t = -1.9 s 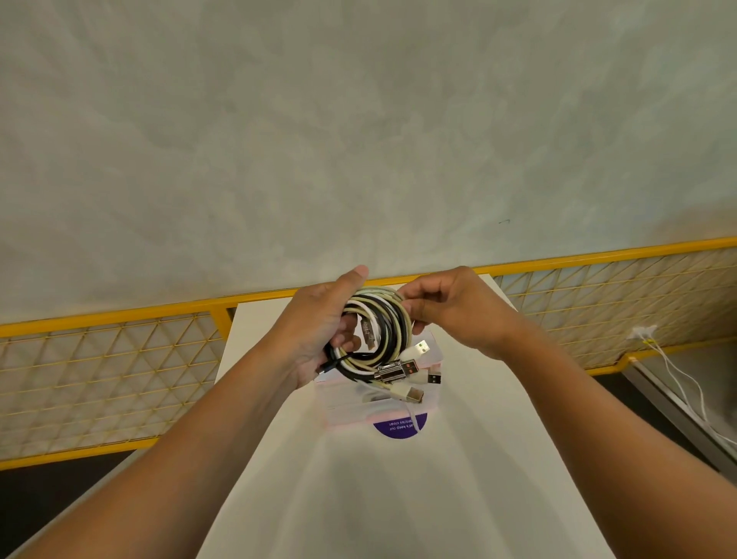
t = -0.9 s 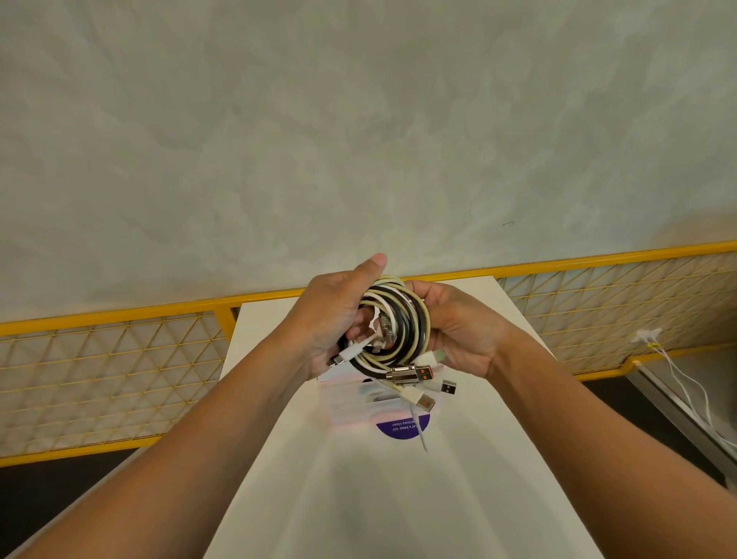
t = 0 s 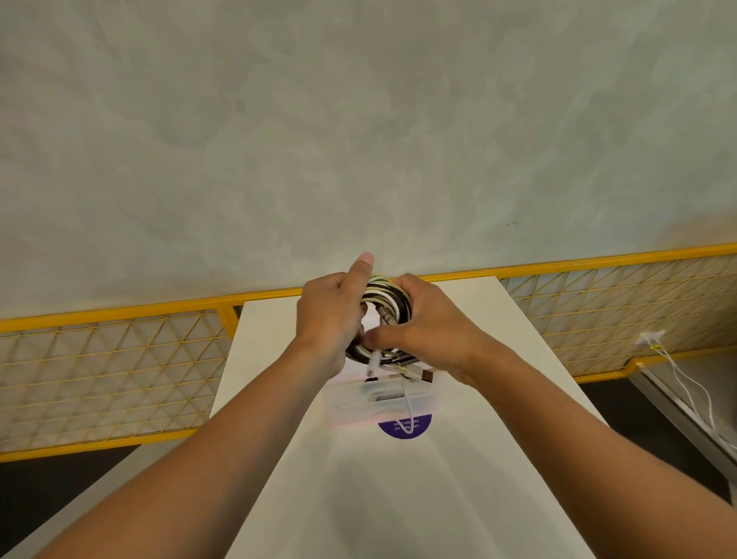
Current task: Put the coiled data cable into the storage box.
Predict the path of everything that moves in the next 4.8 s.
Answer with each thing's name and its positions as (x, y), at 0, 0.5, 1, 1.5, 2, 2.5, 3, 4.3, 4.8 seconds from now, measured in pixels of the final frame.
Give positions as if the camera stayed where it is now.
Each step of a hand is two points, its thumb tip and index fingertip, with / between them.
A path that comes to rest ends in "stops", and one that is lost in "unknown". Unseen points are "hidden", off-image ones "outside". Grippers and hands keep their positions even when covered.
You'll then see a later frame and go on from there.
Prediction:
coiled bundle of black and white data cables: (379, 322) (383, 327) (385, 338) (381, 334) (373, 329) (367, 328) (369, 324) (373, 325) (366, 317)
left hand: (367, 250)/(360, 303) (363, 269)/(366, 313) (373, 271)/(392, 310) (372, 269)/(375, 309) (376, 272)/(365, 306) (368, 272)/(360, 308) (377, 270)/(368, 299) (381, 279)/(374, 293) (377, 268)/(363, 289)
right hand: (363, 341)/(376, 303) (383, 334)/(376, 267) (389, 321)/(368, 288) (382, 322)/(382, 310) (389, 321)/(390, 317) (380, 332)/(388, 325) (381, 316)/(389, 291) (394, 301)/(405, 304) (393, 319)/(397, 315)

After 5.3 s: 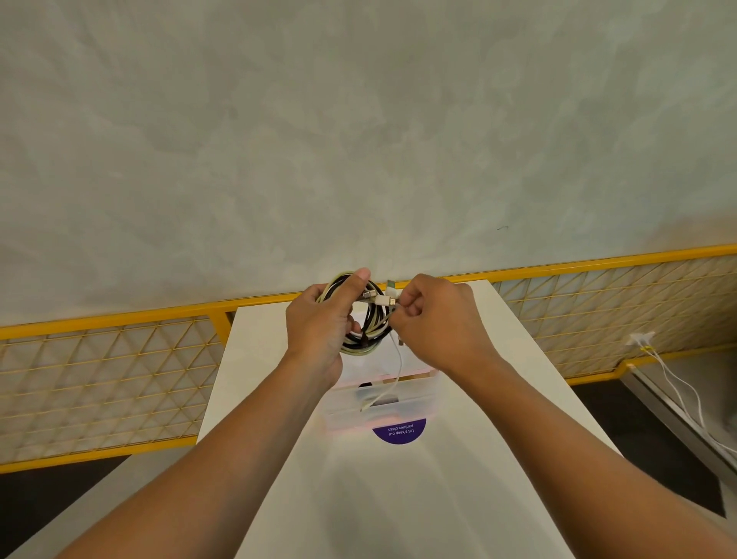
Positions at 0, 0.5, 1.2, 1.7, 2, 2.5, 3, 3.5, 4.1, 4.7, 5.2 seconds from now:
coiled bundle of black and white data cables: (358, 312) (356, 306) (357, 304) (358, 324) (377, 356) (379, 334) (378, 337) (393, 299) (389, 300) (393, 298) (392, 290)
left hand: (367, 268)/(354, 288) (357, 262)/(349, 285) (357, 260)/(350, 284) (337, 257)/(346, 304) (353, 263)/(374, 319) (350, 280)/(386, 302) (369, 281)/(366, 300) (404, 348)/(389, 289) (389, 307)/(388, 286) (380, 321)/(380, 277) (371, 298)/(363, 275)
right hand: (399, 310)/(401, 311) (391, 311)/(399, 300) (383, 318)/(390, 311) (417, 293)/(411, 292) (365, 328)/(361, 292) (377, 309)/(375, 295) (378, 318)/(365, 290) (405, 277)/(396, 263) (398, 278)/(391, 262) (401, 276)/(393, 261) (401, 268)/(393, 257)

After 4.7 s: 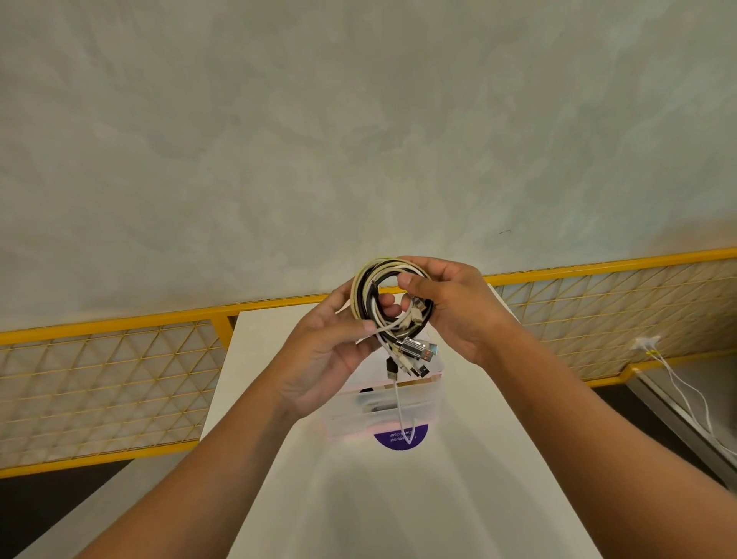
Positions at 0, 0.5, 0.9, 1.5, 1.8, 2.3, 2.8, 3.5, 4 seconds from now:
coiled bundle of black and white data cables: (393, 303) (392, 295) (398, 300) (389, 307) (388, 304) (382, 310) (381, 311) (381, 310) (379, 321)
left hand: (380, 327)/(380, 282) (370, 303)/(362, 280) (371, 306)/(359, 316) (379, 305)/(369, 310) (387, 307)/(340, 281) (396, 323)/(385, 304) (384, 329)/(383, 296) (381, 318)/(376, 293) (382, 322)/(373, 290)
right hand: (401, 281)/(393, 267) (401, 274)/(393, 262) (403, 277)/(403, 260) (393, 284)/(389, 266) (395, 281)/(389, 265) (391, 287)/(384, 273) (389, 288)/(384, 272) (389, 290)/(384, 269) (382, 302)/(376, 278)

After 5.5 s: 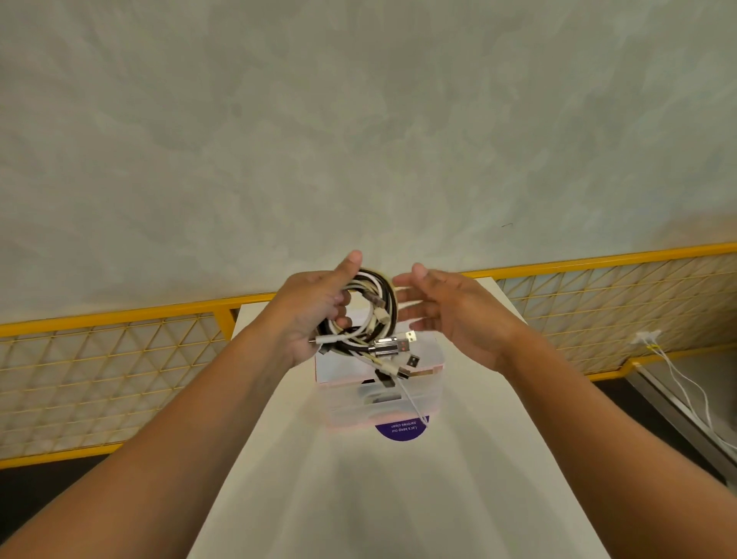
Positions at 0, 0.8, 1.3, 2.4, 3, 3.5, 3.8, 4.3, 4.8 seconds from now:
coiled bundle of black and white data cables: (360, 313) (345, 306) (370, 327) (371, 374) (338, 336) (344, 334) (372, 343) (382, 339) (373, 339)
left hand: (364, 249)/(342, 288) (340, 247)/(333, 277) (382, 272)/(381, 304) (399, 315)/(368, 333) (340, 284)/(332, 300) (338, 280)/(333, 300) (371, 287)/(365, 308) (375, 280)/(384, 308) (358, 277)/(375, 308)
right hand: (407, 269)/(391, 289) (423, 290)/(409, 303) (370, 319)/(362, 297) (404, 309)/(394, 309) (452, 315)/(449, 324) (476, 316)/(467, 320) (438, 287)/(432, 291) (387, 297)/(382, 302) (392, 305)/(371, 302)

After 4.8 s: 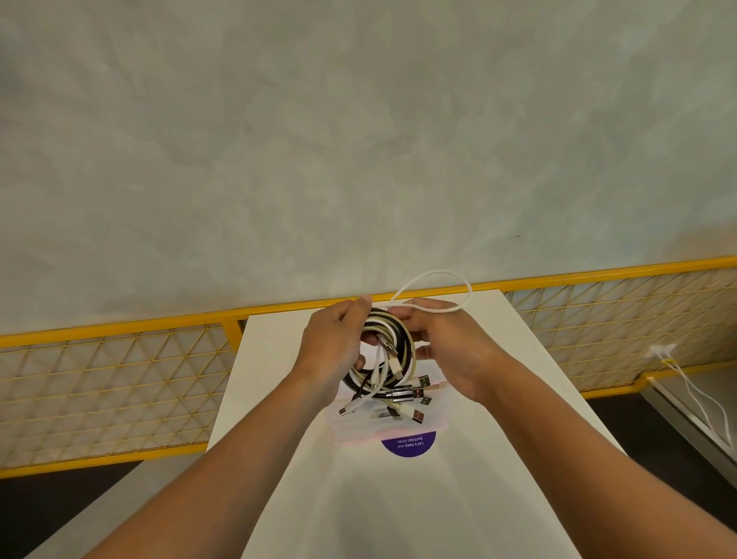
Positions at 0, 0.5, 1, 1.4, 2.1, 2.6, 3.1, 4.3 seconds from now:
coiled bundle of black and white data cables: (379, 354) (372, 359) (369, 360) (374, 367) (349, 376) (347, 374) (364, 371) (364, 370)
left hand: (364, 291)/(380, 323) (349, 298)/(368, 323) (341, 304)/(360, 326) (348, 312)/(359, 342) (335, 313)/(336, 350) (323, 318)/(330, 356) (340, 308)/(350, 343) (351, 304)/(359, 344)
right hand: (397, 320)/(377, 317) (390, 324)/(397, 339) (353, 365)/(372, 353) (365, 363)/(377, 365) (434, 273)/(425, 271) (460, 321)/(461, 338) (360, 351)/(347, 331) (360, 369)/(373, 373)

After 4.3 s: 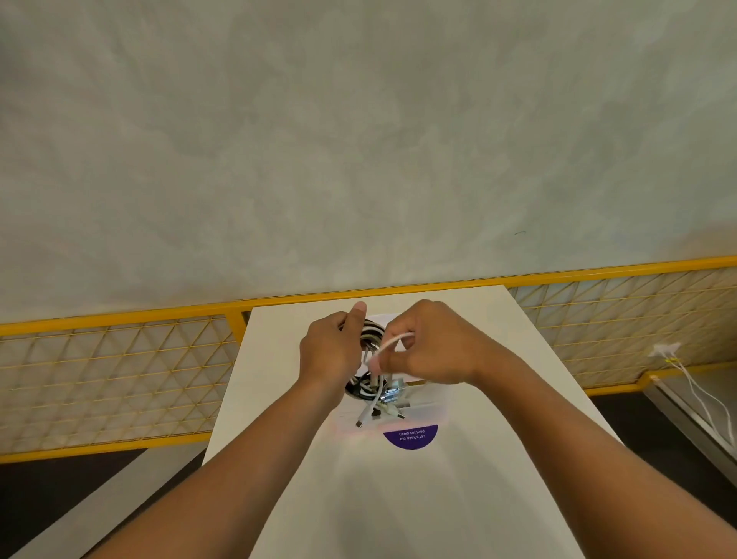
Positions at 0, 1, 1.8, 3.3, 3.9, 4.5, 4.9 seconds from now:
coiled bundle of black and white data cables: (368, 362) (375, 363) (368, 345) (386, 377) (403, 369) (383, 373) (387, 370)
left hand: (357, 296)/(364, 336) (398, 317)/(386, 327) (385, 301)/(381, 306) (396, 298)/(396, 338) (404, 315)/(417, 337) (380, 318)/(391, 345) (387, 308)/(391, 334)
right hand: (365, 360)/(378, 364) (429, 287)/(425, 306) (422, 323)/(413, 322) (385, 357)/(383, 358) (397, 332)/(394, 336) (392, 326)/(403, 310) (399, 312)/(405, 312)

